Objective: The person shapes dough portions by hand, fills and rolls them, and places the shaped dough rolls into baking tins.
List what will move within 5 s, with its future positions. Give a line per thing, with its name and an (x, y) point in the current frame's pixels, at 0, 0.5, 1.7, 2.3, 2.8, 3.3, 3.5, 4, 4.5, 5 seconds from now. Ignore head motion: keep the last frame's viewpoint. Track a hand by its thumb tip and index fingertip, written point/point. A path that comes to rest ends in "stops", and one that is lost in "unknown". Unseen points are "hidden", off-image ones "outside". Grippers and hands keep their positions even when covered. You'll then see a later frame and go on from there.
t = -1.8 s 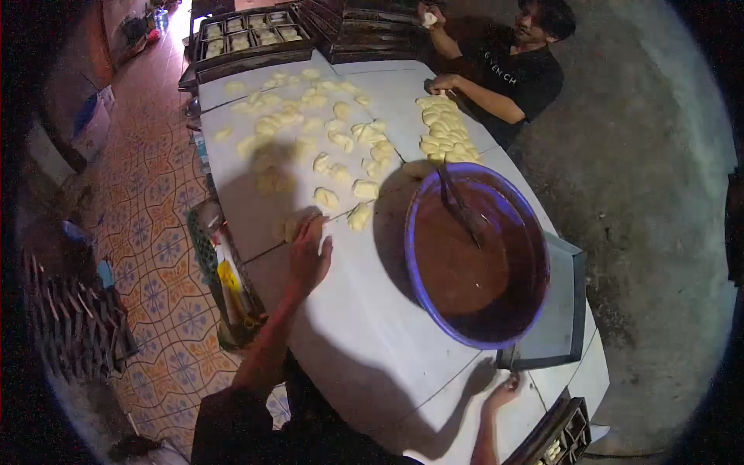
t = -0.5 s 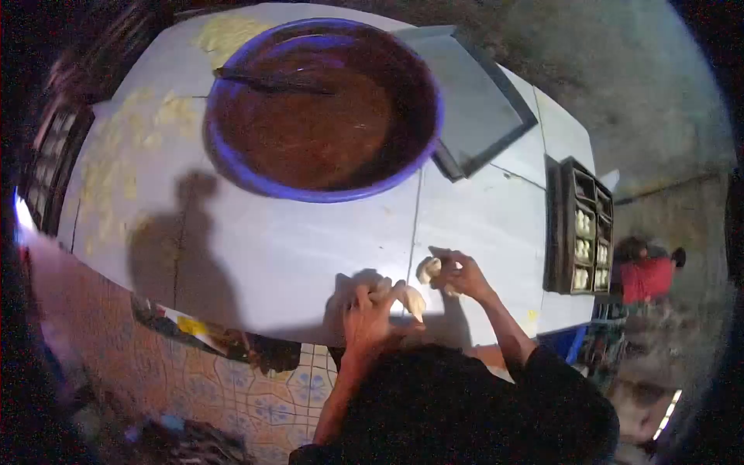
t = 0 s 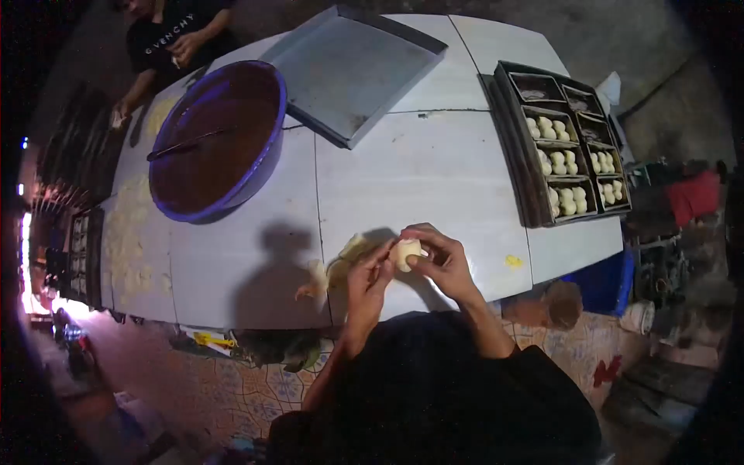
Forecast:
pale dough portion: (406, 253) (389, 232) (379, 241) (396, 269) (403, 217) stops
pale dough portion: hidden hidden hidden hidden (331, 271) (353, 251) (347, 242) (251, 176) (332, 204) (375, 254)
left hand: (389, 262)/(386, 242) (315, 242)/(362, 219) (369, 246)/(369, 230) (392, 260)/(379, 231) (308, 271)/(308, 265) (349, 253)/(346, 239) (301, 250)/(332, 230) (247, 133)/(257, 160) (296, 202)/(321, 194) (370, 244)/(370, 243)
right hand: (411, 254)/(405, 231) (381, 251)/(356, 211) (389, 249)/(377, 233) (397, 256)/(385, 239) (349, 244)/(343, 236) (355, 227)/(343, 220) (331, 261)/(327, 219) (334, 214)/(334, 183) (347, 216)/(342, 205) (373, 248)/(369, 233)

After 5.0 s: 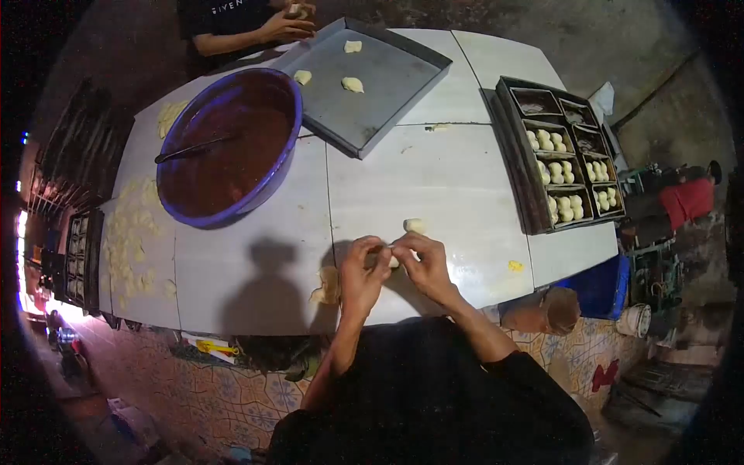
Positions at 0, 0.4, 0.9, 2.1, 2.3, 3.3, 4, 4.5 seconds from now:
pale dough portion: (414, 226) (414, 226) (397, 228) (578, 138) stops
pale dough portion: (393, 258) (410, 239) (398, 228) hidden hidden hidden hidden hidden
pale dough portion: hidden hidden hidden hidden (342, 282) (369, 256) (262, 174) (350, 210)
left hand: (389, 248)/(388, 248) (381, 267)/(372, 247) (356, 256)/(359, 254) (372, 278)/(367, 271) (334, 286)/(321, 277) (371, 254)/(373, 250) (263, 128)/(264, 150) (323, 205)/(340, 199)
right hand: (392, 252)/(388, 238) (408, 245)/(399, 228) (400, 232)/(402, 222) (559, 162)/(556, 148) (435, 257)/(422, 244) (375, 239)/(365, 229) (365, 214)/(368, 175) (364, 217)/(359, 207)

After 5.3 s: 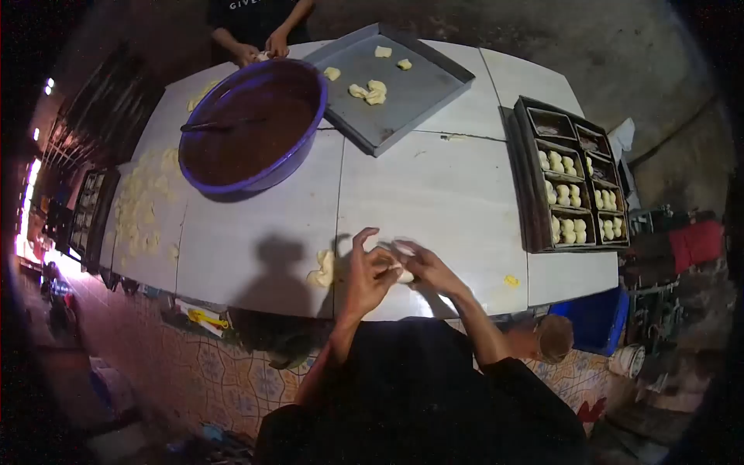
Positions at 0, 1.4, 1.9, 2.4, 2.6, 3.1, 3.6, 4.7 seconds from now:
pale dough portion: (402, 273) hidden hidden hidden hidden hidden (396, 241) (604, 162)
pale dough portion: (325, 263) (390, 235) (320, 137) (284, 132) (352, 180) (385, 234) (393, 287) (611, 160)
pale dough portion: (317, 279) (317, 279) (317, 279) (317, 279) (317, 279) (317, 279) (317, 279) (444, 250)
left hand: (397, 261)/(386, 240) (383, 237)/(382, 234) (280, 140)/(311, 131) (279, 104)/(295, 136) (298, 152)/(349, 170) (378, 234)/(382, 230) (385, 275)/(371, 246) (438, 229)/(441, 223)
right hand: (403, 255)/(397, 235) (392, 216)/(379, 215) (396, 188)/(389, 160) (380, 190)/(380, 175) (372, 191)/(357, 192) (390, 223)/(385, 220) (390, 272)/(377, 265) (601, 167)/(602, 158)

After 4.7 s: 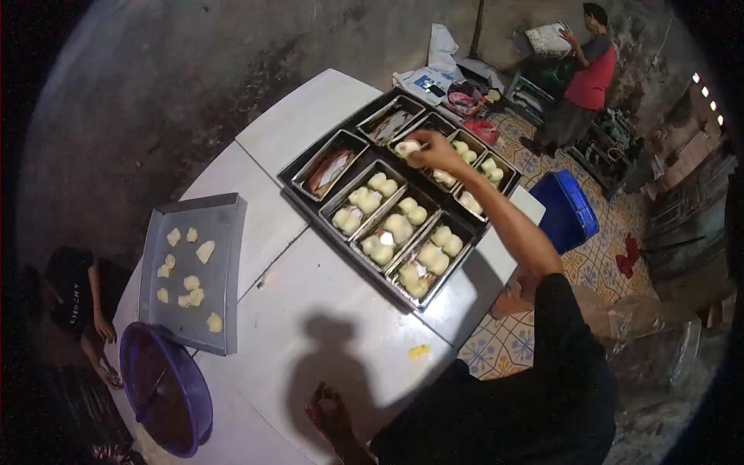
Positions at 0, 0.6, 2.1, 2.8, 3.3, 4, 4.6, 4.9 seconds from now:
pale dough portion: (327, 403) (345, 351) (182, 414) (279, 450) (294, 435) (258, 403) hidden hidden
pale dough portion: (214, 322) (214, 322) (214, 322) (214, 322) (214, 322) (215, 329) (277, 430) (195, 412)
left hand: (305, 398)/(306, 386) (305, 355)/(321, 331) (165, 410)/(192, 408) (277, 448)/(275, 442) (288, 433)/(256, 423) (247, 418)/(249, 413) (253, 441)/(254, 433) (169, 440)/(177, 410)
right hand: (410, 157)/(405, 141) (367, 335)/(346, 323) (226, 438)/(218, 411) (275, 449)/(264, 441) (294, 430)/(273, 410) (213, 335)/(205, 330) (254, 450)/(238, 432) (251, 449)/(230, 401)

